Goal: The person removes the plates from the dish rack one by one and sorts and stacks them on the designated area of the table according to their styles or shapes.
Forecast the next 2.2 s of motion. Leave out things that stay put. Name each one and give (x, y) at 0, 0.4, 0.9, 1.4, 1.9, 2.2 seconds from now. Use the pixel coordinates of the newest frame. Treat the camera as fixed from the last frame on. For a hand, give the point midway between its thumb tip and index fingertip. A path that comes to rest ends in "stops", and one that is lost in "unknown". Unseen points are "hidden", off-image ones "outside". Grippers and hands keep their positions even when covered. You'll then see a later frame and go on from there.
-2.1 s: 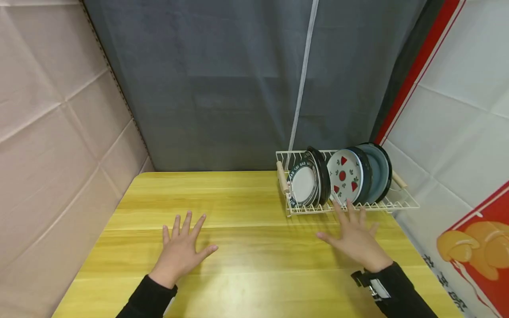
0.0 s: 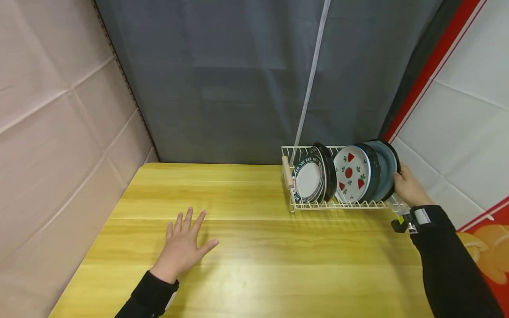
cream plate with dark striped rim: (393, 164) (393, 165) (395, 166) (401, 166) (427, 148) (443, 133)
right hand: (401, 163) (402, 164) (412, 163) (435, 160) (482, 141) outside

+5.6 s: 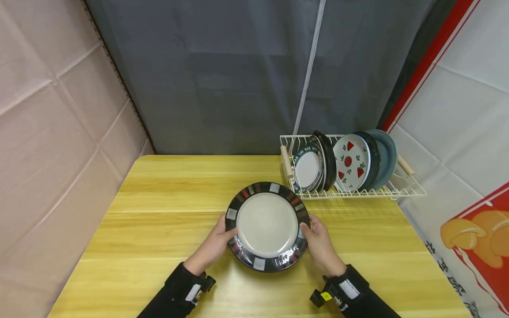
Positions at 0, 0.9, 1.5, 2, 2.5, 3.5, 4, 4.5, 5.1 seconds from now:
cream plate with dark striped rim: (267, 226) (262, 225) (234, 218) (208, 214) (185, 208) (161, 205) (158, 203) stops
left hand: (238, 222) (232, 224) (207, 225) (183, 226) (164, 224) (142, 227) stops
right hand: (304, 219) (305, 214) (310, 214) (315, 215) (317, 216) stops

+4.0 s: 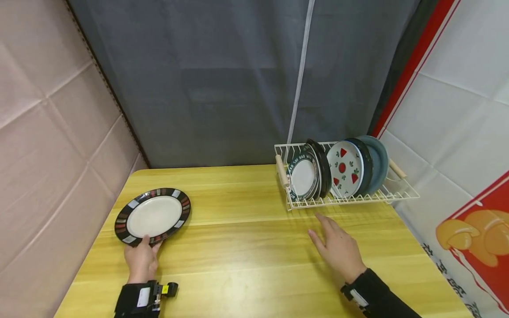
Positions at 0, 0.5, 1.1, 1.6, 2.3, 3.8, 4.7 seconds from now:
left hand: (136, 236) (138, 238) (136, 239) (133, 243) (179, 237) (222, 248) (221, 248)
right hand: (317, 224) (317, 224) (318, 224) (320, 225) (322, 222) (375, 184) (394, 157)

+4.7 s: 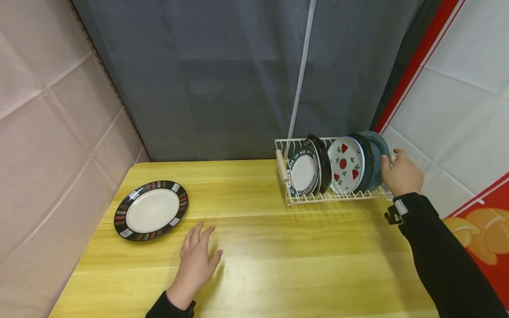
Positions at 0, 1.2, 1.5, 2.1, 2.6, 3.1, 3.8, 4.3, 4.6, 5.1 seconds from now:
plain blue-gray plate: (378, 160) (377, 158) (393, 144) (423, 127) (407, 133) (357, 166) (305, 198) (284, 216) (275, 224) (272, 227)
left hand: (219, 242) (213, 240) (210, 238) (213, 236) (215, 236) (217, 236) (220, 237) (226, 236) stops
right hand: (396, 153) (395, 155) (429, 142) (472, 134) (458, 144) (400, 179) (343, 202) (320, 217) (312, 223) (307, 227)

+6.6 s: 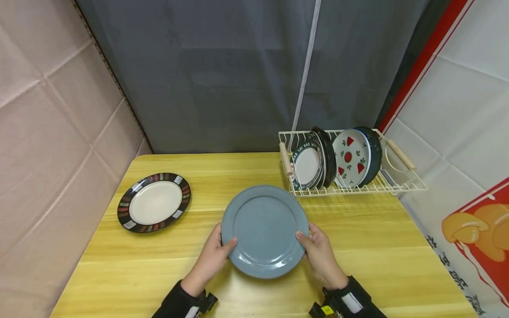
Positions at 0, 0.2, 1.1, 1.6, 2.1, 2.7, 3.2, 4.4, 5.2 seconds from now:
plain blue-gray plate: (265, 231) (264, 232) (250, 220) (214, 207) (173, 199) (157, 204) stops
left hand: (235, 229) (235, 231) (221, 226) (189, 221) (150, 219) (141, 223) (137, 229) (133, 231) (157, 217)
right hand: (301, 228) (300, 226) (312, 215) (324, 211) (331, 210) (339, 209) stops

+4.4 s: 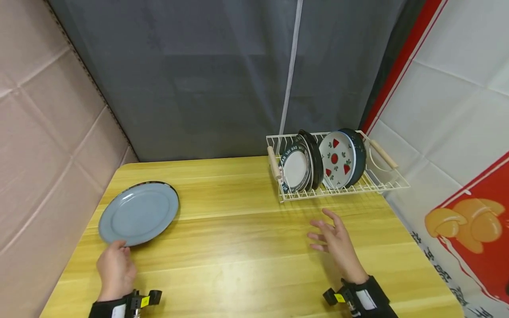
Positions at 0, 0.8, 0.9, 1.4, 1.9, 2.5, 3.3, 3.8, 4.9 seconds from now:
dark teal plate with blossom pattern: (360, 158) (360, 158) (360, 158) (360, 158) (360, 158) (360, 158) (357, 156) (361, 145) (387, 139)
left hand: (117, 243) (143, 227) (152, 225) (191, 232) (197, 237) (199, 242) (198, 244) (198, 243) (206, 242)
right hand: (326, 215) (326, 212) (327, 211) (340, 200) (366, 176) (374, 160) (368, 163) (388, 149) (418, 163)

